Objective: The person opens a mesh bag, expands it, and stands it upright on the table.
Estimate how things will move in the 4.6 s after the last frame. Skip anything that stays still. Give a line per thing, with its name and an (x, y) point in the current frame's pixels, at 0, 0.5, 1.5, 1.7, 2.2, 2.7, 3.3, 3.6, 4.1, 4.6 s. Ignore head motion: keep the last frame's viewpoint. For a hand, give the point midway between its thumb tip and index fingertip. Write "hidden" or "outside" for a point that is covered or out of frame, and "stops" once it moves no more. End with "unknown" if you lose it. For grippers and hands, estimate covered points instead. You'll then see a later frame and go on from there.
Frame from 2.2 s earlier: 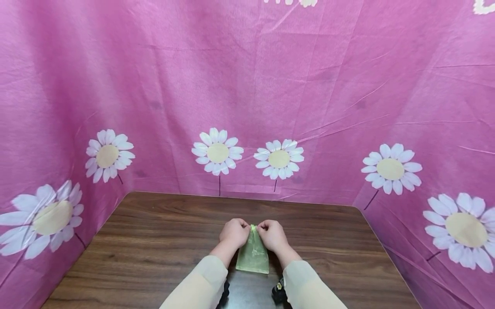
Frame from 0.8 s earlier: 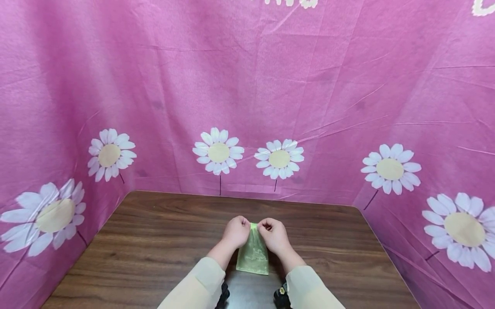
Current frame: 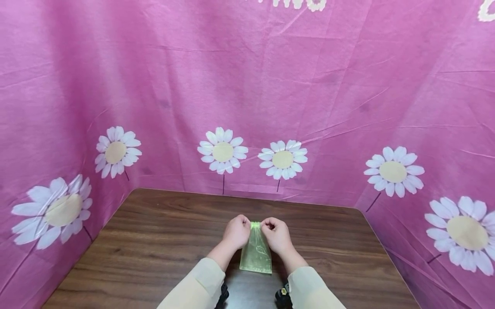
right hand: (266, 228) (268, 229) (269, 229) (269, 230) (271, 230) (274, 229) (267, 232) (267, 233) (266, 238) (269, 242)

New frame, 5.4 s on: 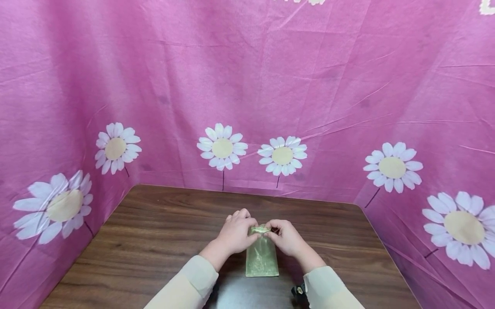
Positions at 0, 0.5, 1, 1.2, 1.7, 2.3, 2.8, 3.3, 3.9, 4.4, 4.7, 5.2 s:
green mesh drawstring bag: (261, 253) (258, 256) (258, 257) (259, 257) (260, 260) (256, 256) (260, 254) (261, 247) (267, 232) (260, 218) (260, 218) (267, 242)
left hand: (263, 236) (261, 237) (260, 238) (259, 238) (258, 241) (259, 234) (260, 231) (260, 227) (264, 240) (261, 228) (261, 229) (258, 226)
right hand: (269, 237) (271, 240) (273, 241) (275, 242) (276, 244) (277, 242) (276, 235) (278, 231) (291, 216) (278, 241) (275, 243) (283, 233)

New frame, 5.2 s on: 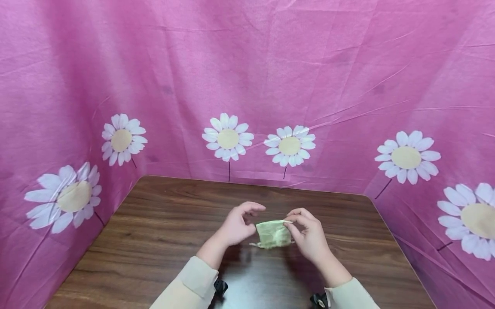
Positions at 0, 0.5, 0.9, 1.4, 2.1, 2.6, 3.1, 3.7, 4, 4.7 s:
green mesh drawstring bag: (273, 234) (269, 230) (266, 222) (270, 230) (275, 231) (272, 232) (270, 230) (270, 228) (274, 230) (272, 236)
left hand: (264, 218) (277, 221) (272, 212) (275, 212) (275, 217) (281, 221) (269, 218) (269, 224) (274, 229) (272, 230)
right hand: (289, 225) (287, 221) (279, 219) (278, 218) (284, 219) (282, 223) (285, 225) (286, 227) (282, 218) (282, 236)

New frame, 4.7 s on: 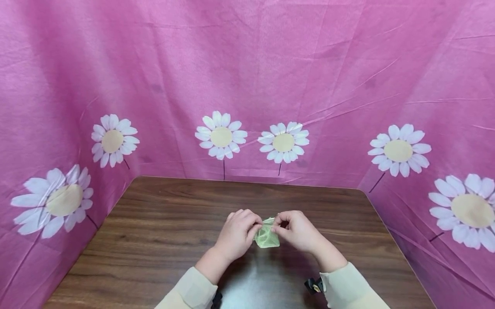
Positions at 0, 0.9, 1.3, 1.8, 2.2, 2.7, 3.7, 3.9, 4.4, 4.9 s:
green mesh drawstring bag: (268, 233) (268, 223) (264, 218) (259, 213) (260, 215) (264, 212) (266, 209) (265, 210) stops
left hand: (267, 228) (264, 230) (258, 230) (256, 225) (257, 227) (257, 224) (257, 223) (258, 222) (254, 221) (253, 222)
right hand: (278, 233) (278, 224) (278, 227) (278, 225) (279, 226) (282, 225) (282, 226) (282, 227) (280, 229) (284, 224)

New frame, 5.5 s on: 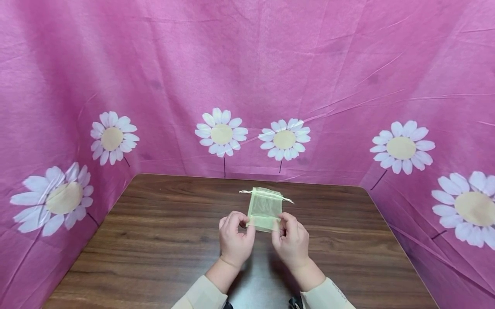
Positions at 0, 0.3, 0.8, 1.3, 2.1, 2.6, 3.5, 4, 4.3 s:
left hand: (253, 224) (252, 225) (253, 226) (251, 224) (258, 223) (264, 227) (268, 231) (259, 226) (255, 220)
right hand: (284, 221) (282, 222) (282, 224) (287, 206) (282, 199) (282, 198) (281, 196) (280, 202) (276, 208)

